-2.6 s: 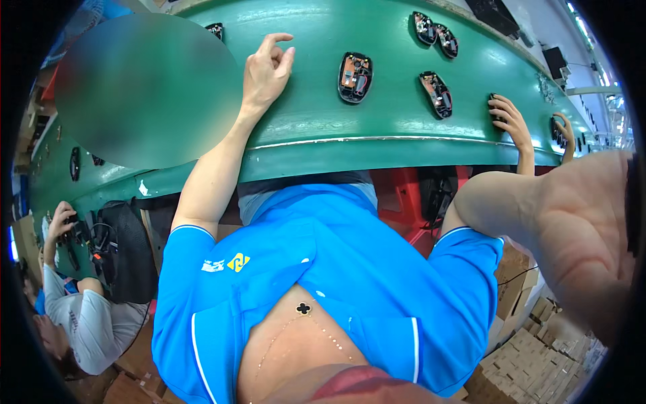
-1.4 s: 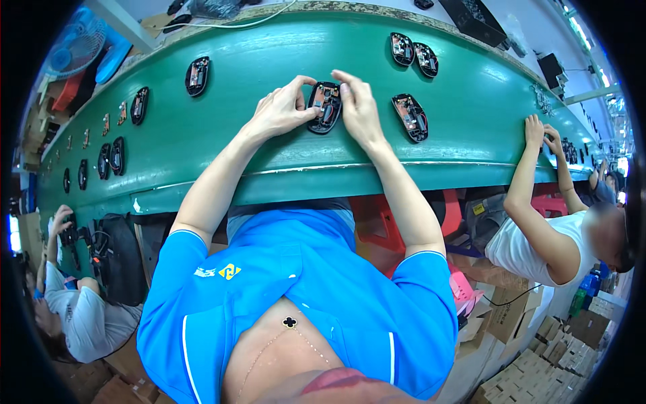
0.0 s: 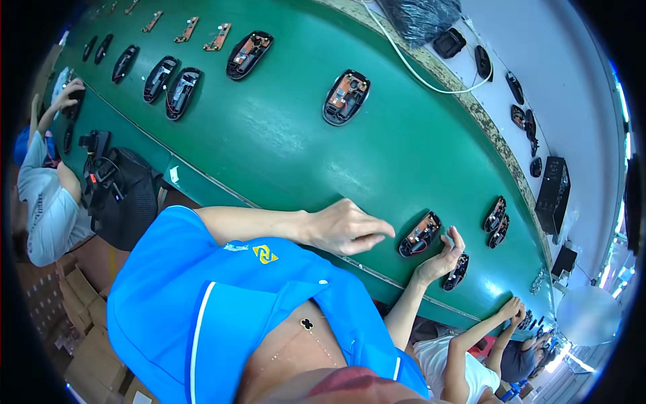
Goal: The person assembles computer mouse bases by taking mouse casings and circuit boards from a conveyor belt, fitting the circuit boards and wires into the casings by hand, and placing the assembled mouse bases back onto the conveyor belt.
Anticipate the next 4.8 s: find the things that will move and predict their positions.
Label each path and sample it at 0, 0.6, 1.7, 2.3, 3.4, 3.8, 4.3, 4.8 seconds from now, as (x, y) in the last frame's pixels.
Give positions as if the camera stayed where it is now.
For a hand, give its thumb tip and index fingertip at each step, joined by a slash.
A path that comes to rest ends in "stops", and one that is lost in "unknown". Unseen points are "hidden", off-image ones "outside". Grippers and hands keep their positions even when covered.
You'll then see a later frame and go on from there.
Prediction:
black mouse casing: (183, 93) (183, 93) (203, 88) (247, 155) (380, 213) (412, 244) (408, 238) (398, 230)
orange circuit board: (217, 37) (217, 37) (217, 37) (217, 37) (429, 228) (447, 243) (441, 236) (409, 235)
left hand: (376, 234)/(391, 234) (389, 267)/(395, 266) (218, 86)/(173, 83) (263, 164)/(223, 122) (375, 219)/(393, 184) (403, 243)/(423, 232) (389, 232)/(404, 221) (386, 209)/(396, 199)
right hand: (459, 250)/(451, 228) (465, 255)/(455, 229) (479, 263)/(481, 229) (343, 83)/(345, 66) (414, 231)/(431, 212) (426, 248)/(446, 231) (423, 243)/(448, 222) (404, 246)/(420, 217)

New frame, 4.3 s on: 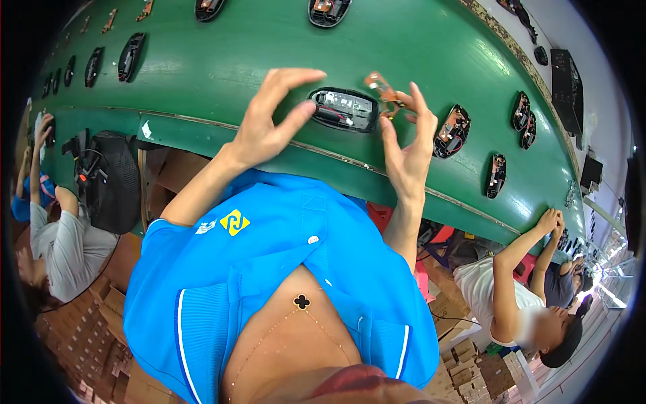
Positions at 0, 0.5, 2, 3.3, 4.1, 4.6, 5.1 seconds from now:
black mouse casing: (343, 109) (334, 106) (308, 103) (315, 105) (310, 106) stops
orange circuit board: (385, 94) (339, 103) (299, 93) (302, 99) (290, 99) stops
left hand: (315, 108)/(327, 87) (315, 88)/(327, 76) (308, 90)/(324, 78) (311, 92)/(321, 78) (304, 93)/(314, 80) (300, 91)/(309, 80) (298, 91)/(307, 80)
right hand: (385, 124)/(407, 87) (360, 132)/(360, 85) (313, 104)/(320, 101) (306, 109)/(315, 109) (306, 111)/(310, 107) (300, 110)/(305, 108) (299, 111)/(304, 110)

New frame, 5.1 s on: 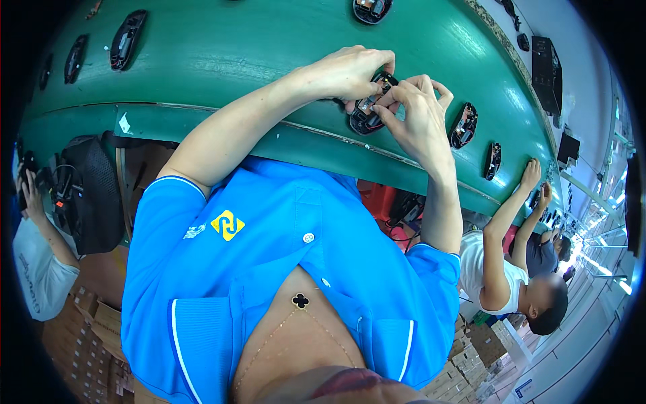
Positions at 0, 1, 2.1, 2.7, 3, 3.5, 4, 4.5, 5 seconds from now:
black mouse casing: (371, 104) (370, 97) (427, 116) stops
black mouse casing: (127, 39) (127, 39) (143, 51) (325, 85) (325, 85) (325, 85) (325, 85) (325, 85) (336, 81)
orange circuit board: (370, 98) hidden hidden (440, 118) stops
orange circuit board: outside outside outside outside outside outside (351, 24) (377, 39) (364, 73)
left hand: (376, 91)/(382, 81) (363, 83)/(379, 75) (140, 72)/(103, 53) (272, 46)/outside outside outside (358, 32)/(344, 13) (341, 38)/(330, 27) (333, 86)/(343, 76)
right hand: (380, 112)/(386, 112) (370, 105)/(383, 104) (370, 113)/(387, 76) (363, 90)/(367, 71) (382, 78)/(384, 64) (380, 70)/(382, 56) (339, 72)/(361, 41) (362, 74)/(390, 44) (376, 97)/(384, 68)

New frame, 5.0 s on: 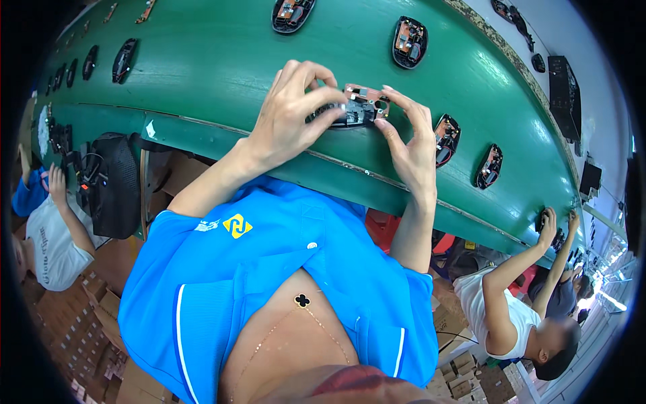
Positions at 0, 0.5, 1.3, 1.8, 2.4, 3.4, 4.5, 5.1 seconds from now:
black mouse casing: (341, 109) (352, 113) (361, 115) (362, 116) (357, 110) (359, 115) (363, 112) (364, 110)
orange circuit board: (365, 100) (360, 106) (370, 108) (369, 111) (357, 100) (350, 104) (353, 100) (356, 101)
left hand: (334, 112)/(342, 102) (333, 138)/(354, 132) (341, 142)/(364, 137) (345, 101)/(360, 81) (359, 96)/(363, 81) (352, 94)/(365, 86) (359, 95)/(365, 83) (360, 94)/(364, 81)
right hand: (379, 125)/(385, 94) (380, 125)/(372, 97) (390, 128)/(382, 99) (381, 136)/(390, 94) (377, 124)/(385, 85) (362, 112)/(369, 111) (375, 129)/(386, 114) (362, 115)/(361, 108)

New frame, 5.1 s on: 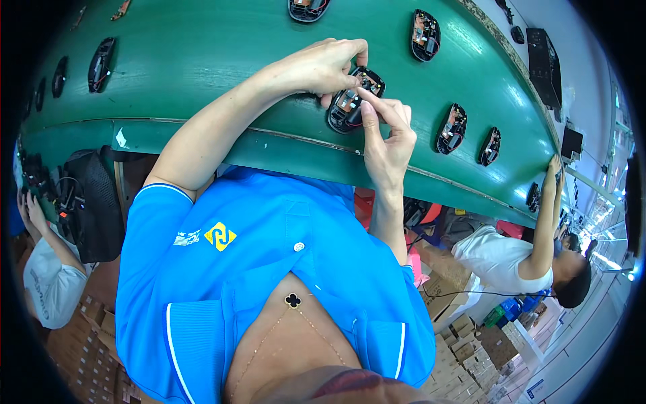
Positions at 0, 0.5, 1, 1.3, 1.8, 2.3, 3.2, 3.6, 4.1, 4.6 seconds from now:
black mouse casing: (355, 100) (359, 104) (361, 104) (359, 107) (365, 107) (366, 107) (407, 131) (406, 128) (427, 121) (434, 121)
black mouse casing: (101, 65) (101, 65) (101, 65) (101, 65) (101, 65) (101, 65) (101, 84) (185, 67) (277, 97) (277, 97)
orange circuit board: (352, 95) (357, 99) (358, 99) (356, 102) (363, 102) (364, 101) (406, 125) (406, 123) (426, 116) (432, 116)
orange circuit board: (121, 9) (121, 9) (121, 9) (121, 9) (121, 9) (121, 9) (121, 9) (121, 9) (121, 9) outside
left hand: (353, 85)/(356, 70) (354, 89)/(357, 74) (354, 88)/(357, 74) (348, 92)/(353, 79) (351, 95)/(357, 83) (221, 35)/(217, 13) (117, 83)/(84, 87) (193, 81)/(157, 44) (198, 47)/(177, 11) (194, 3)/outside
right hand: (359, 110)/(359, 102) (363, 112)/(366, 108) (359, 108)/(365, 107) (354, 114)/(364, 115) (355, 118)/(365, 119) (341, 133)/(383, 76) (378, 174)/(402, 147) (383, 169)/(405, 145) (400, 162)/(421, 138) (343, 135)/(362, 96)

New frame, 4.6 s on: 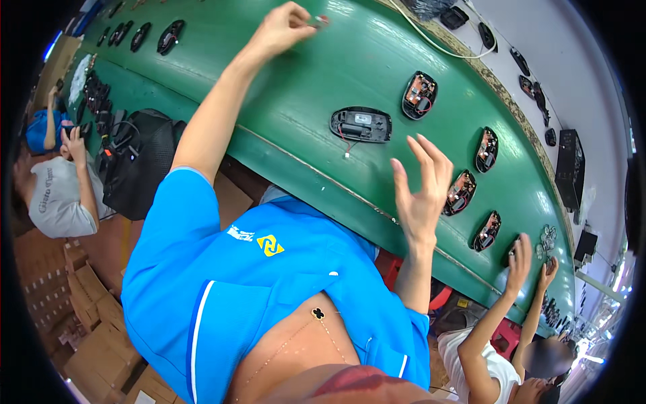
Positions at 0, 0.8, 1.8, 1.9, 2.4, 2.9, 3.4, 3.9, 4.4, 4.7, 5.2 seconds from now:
orange circuit board: (317, 22) (418, 141) (366, 112) (368, 111) (366, 121) (360, 121) (356, 121) (357, 120) (361, 121) (361, 120) (356, 118)
left hand: (308, 34)/(303, 27) (369, 109)/(371, 98) (353, 98)/(359, 97) (355, 98)/(360, 96) (364, 118)/(372, 105) (362, 117)/(371, 105) (359, 115)/(369, 106) stops
right hand: (393, 166)/(413, 138) (413, 163)/(431, 141) (386, 129)/(384, 102) (387, 129)/(387, 101) (390, 133)/(391, 108) (372, 128)/(376, 126) (367, 127)/(372, 125) (376, 136)/(383, 131) (373, 139)/(380, 127) (362, 135)/(361, 120) (367, 128)/(369, 124)

